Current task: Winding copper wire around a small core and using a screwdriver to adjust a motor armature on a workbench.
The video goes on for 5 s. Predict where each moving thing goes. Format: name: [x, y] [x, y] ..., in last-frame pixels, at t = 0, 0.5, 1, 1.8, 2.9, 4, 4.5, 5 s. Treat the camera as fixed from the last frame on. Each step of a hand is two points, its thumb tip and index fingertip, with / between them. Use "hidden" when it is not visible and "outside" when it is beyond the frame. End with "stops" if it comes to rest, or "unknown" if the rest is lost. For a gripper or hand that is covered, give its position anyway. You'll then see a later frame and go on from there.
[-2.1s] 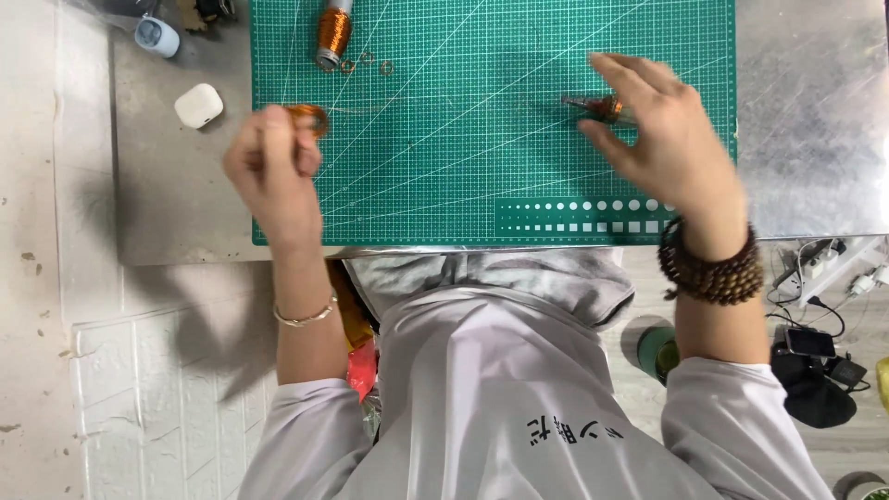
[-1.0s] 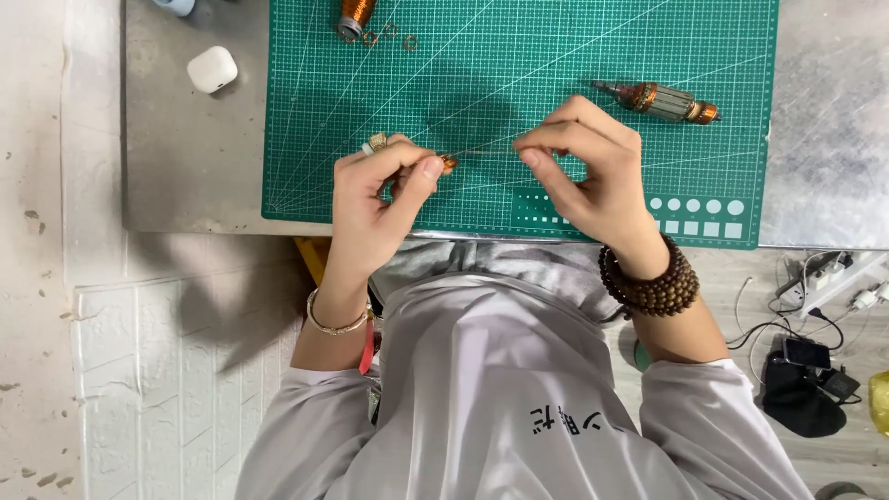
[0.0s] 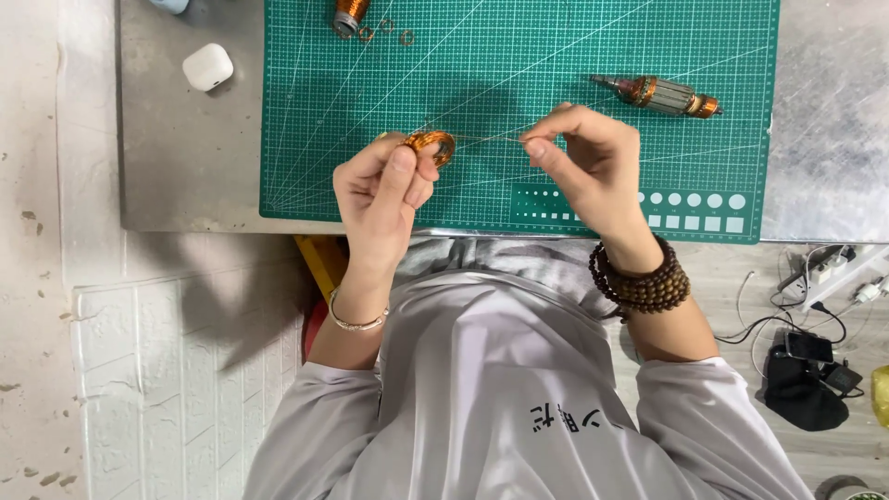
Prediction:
copper wire coil: [431, 147] [416, 107] [489, 136] [484, 164] [477, 171] [488, 65] [498, 76] [496, 73]
left hand: [407, 150]/[434, 149] [402, 125]/[425, 110] [478, 165]/[489, 140] [471, 170]/[493, 170] [487, 177]/[490, 177] [473, 59]/[480, 29] [479, 72]/[493, 48] [489, 63]/[495, 68]
right hand: [521, 140]/[515, 142] [512, 176]/[506, 184] [522, 156]/[513, 157] [505, 149]/[502, 151] [488, 182]/[485, 167] [496, 71]/[480, 61] [507, 67]/[502, 85] [505, 84]/[501, 83]

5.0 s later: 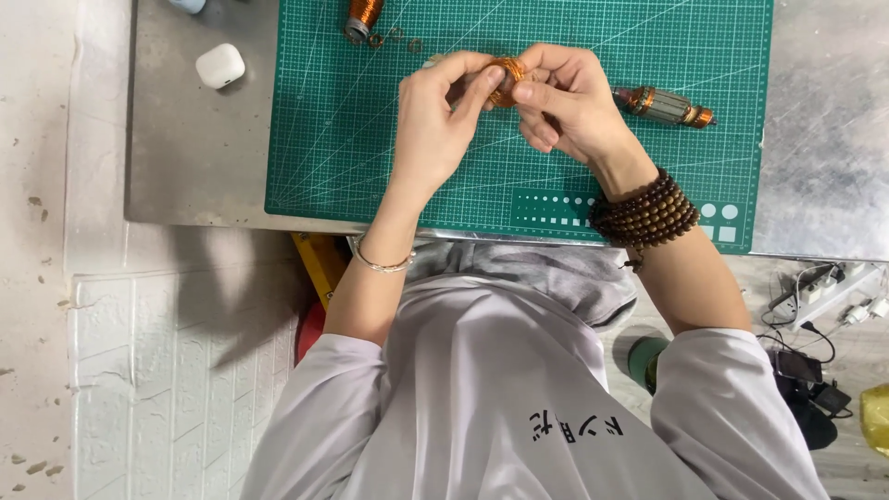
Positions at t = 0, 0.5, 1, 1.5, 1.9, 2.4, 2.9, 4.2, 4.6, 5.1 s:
copper wire coil: [504, 81] [499, 89] [499, 98] [451, 61] [351, 22] [446, 61] [494, 140] [494, 106] [458, 56] [476, 51]
left hand: [498, 70]/[503, 76] [494, 87]/[496, 96] [496, 109]/[502, 122] [431, 59]/[451, 73] [337, 42]/[355, 26] [453, 83]/[455, 76] [475, 150]/[496, 148] [488, 134]/[493, 117] [458, 92]/[469, 69] [470, 86]/[482, 60]
right hand: [513, 91]/[508, 90] [501, 98]/[508, 105] [505, 101]/[497, 99] [522, 75]/[521, 81] [524, 93]/[519, 101] [545, 134]/[535, 139] [591, 25]/[575, 44] [514, 115]/[517, 119] [505, 130]/[504, 132] [511, 94]/[511, 99]

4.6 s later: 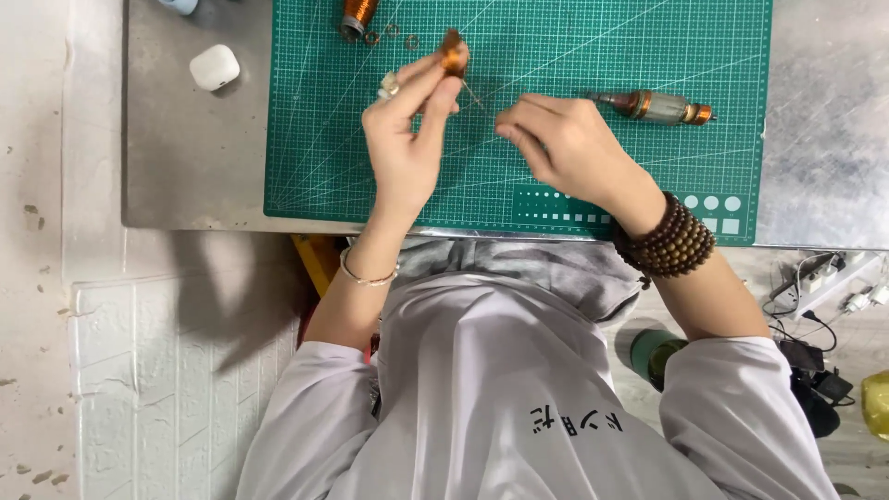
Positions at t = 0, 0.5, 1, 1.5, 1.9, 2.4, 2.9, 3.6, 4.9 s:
copper wire coil: [453, 54] [471, 49] [469, 77] [492, 58] [456, 17] [458, 47] [472, 34] [497, 80] [176, 67]
left hand: [454, 91]/[464, 67] [466, 84]/[477, 58] [445, 82]/[469, 89] [491, 77]/[489, 63] [454, 47]/[458, 21] [454, 86]/[461, 56] [477, 91]/[480, 51] [473, 82]/[494, 88] [173, 92]/[206, 94]
right hand: [502, 128]/[501, 130] [507, 92]/[507, 96] [529, 69]/[525, 85] [521, 75]/[520, 84] [515, 85]/[510, 92] [517, 76]/[511, 89] [509, 93]/[508, 101] [515, 90]/[517, 100] [673, 105]/[700, 30]

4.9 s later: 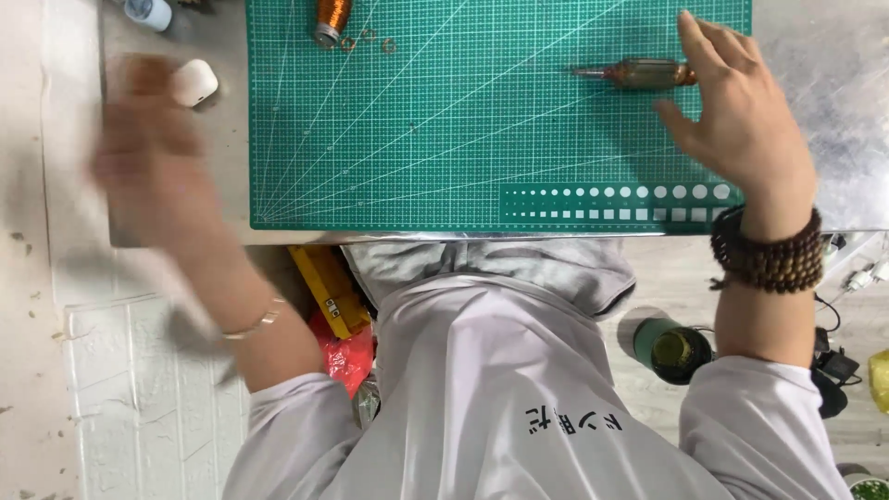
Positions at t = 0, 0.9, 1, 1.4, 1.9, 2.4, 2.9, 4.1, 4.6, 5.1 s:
copper wire coil: [146, 83] [451, 147] [473, 173] [411, 113] [428, 189] [434, 193] [424, 167] [431, 128] [448, 100] [421, 79]
motor armature with pointed shaft: [642, 74] [642, 74] [642, 74] [642, 74] [642, 74] [642, 74] [642, 74] [661, 100] [653, 97] [665, 96]
left hand: [144, 109]/[179, 109] [444, 166]/[454, 155] [461, 190]/[471, 180] [414, 146]/[427, 135] [415, 200]/[435, 201] [430, 196]/[442, 207] [416, 196]/[422, 178] [413, 161]/[413, 138] [444, 119]/[446, 107] [405, 88]/[420, 86]
right hand: [655, 94]/[678, 16] [484, 183]/[481, 179] [490, 155]/[488, 154] [463, 185]/[461, 188] [487, 143]/[483, 147] [470, 149]/[469, 155] [469, 164]/[463, 176] [473, 99]/[469, 103] [457, 44]/[455, 56] [446, 39]/[443, 50]

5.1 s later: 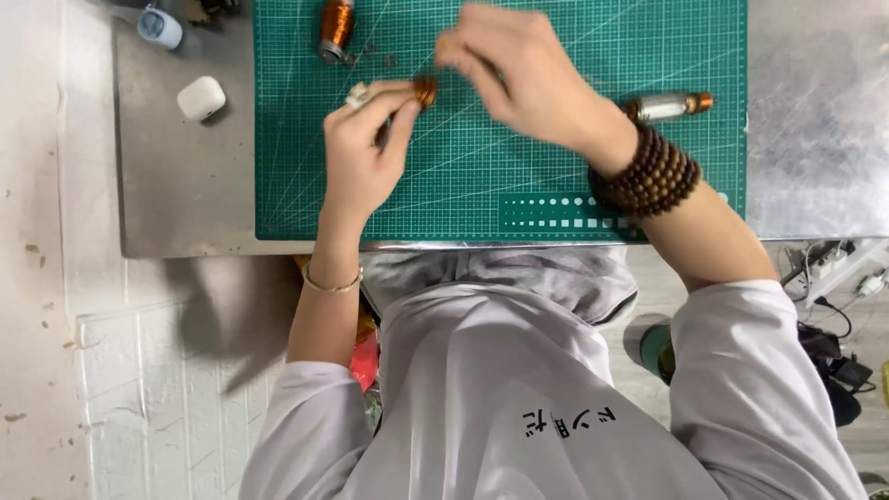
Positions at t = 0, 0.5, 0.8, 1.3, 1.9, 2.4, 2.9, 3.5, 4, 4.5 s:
copper wire coil: [424, 92] [437, 137] [399, 77] [457, 125] [452, 126] [475, 123] [484, 116] [393, 79] [153, 152] [408, 165]
motor armature with pointed shaft: [661, 107] [660, 71] [654, 34] [636, 41] [613, 53] [613, 77] [599, 62] [591, 64] [601, 60] [615, 37]
left hand: [408, 100]/[422, 98] [420, 152]/[427, 149] [404, 133]/[408, 121] [449, 147]/[455, 135] [440, 144]/[453, 164] [459, 131]/[476, 131] [482, 124]/[482, 126] [363, 71]/[391, 88] [124, 162]/[139, 139] [381, 165]/[402, 167]
right hand: [447, 53]/[445, 63] [453, 89]/[449, 97] [442, 145]/[438, 150] [472, 111]/[467, 124] [480, 108]/[479, 118] [501, 93]/[498, 101] [494, 111]/[498, 109] [582, 84]/[574, 53] [585, 74]/[597, 44] [464, 185]/[449, 124]

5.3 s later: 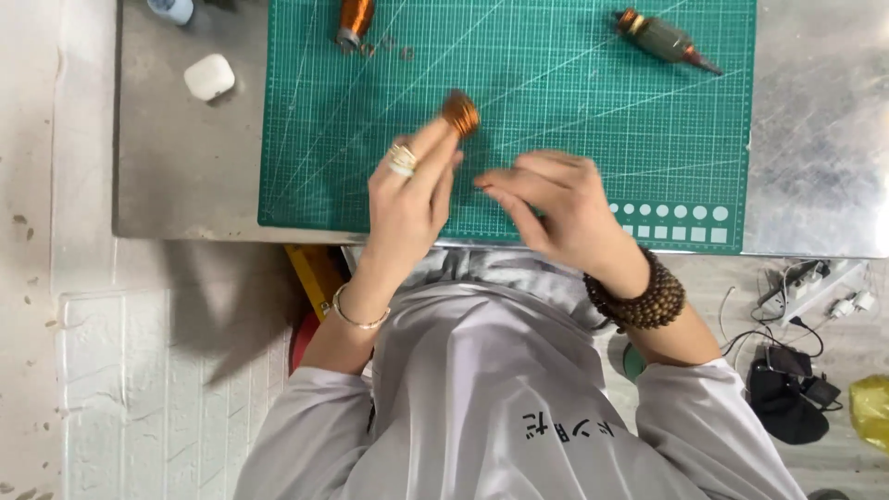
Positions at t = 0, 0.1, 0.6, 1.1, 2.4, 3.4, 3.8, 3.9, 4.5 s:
copper wire coil: [460, 112] [472, 150] [457, 120] [453, 94] [423, 72] [503, 183] [487, 150] [495, 173] [435, 108]
motor armature with pointed shaft: [663, 40] [663, 40] [663, 40] [663, 40] [629, 28] [598, 1] [614, 15] [620, 16] [610, 3]
left hand: [449, 157]/[454, 136] [468, 175]/[473, 162] [449, 155]/[455, 142] [459, 147]/[456, 121] [428, 130]/[429, 86] [482, 201]/[494, 187] [475, 183]/[487, 161] [473, 210]/[481, 206] [431, 148]/[443, 127]
right hand: [489, 184]/[475, 184] [506, 161]/[496, 157] [495, 175]/[483, 172] [500, 169]/[481, 167] [496, 150]/[477, 158] [517, 159]/[498, 165] [516, 145]/[502, 151] [518, 122]/[505, 131] [492, 165]/[474, 176]

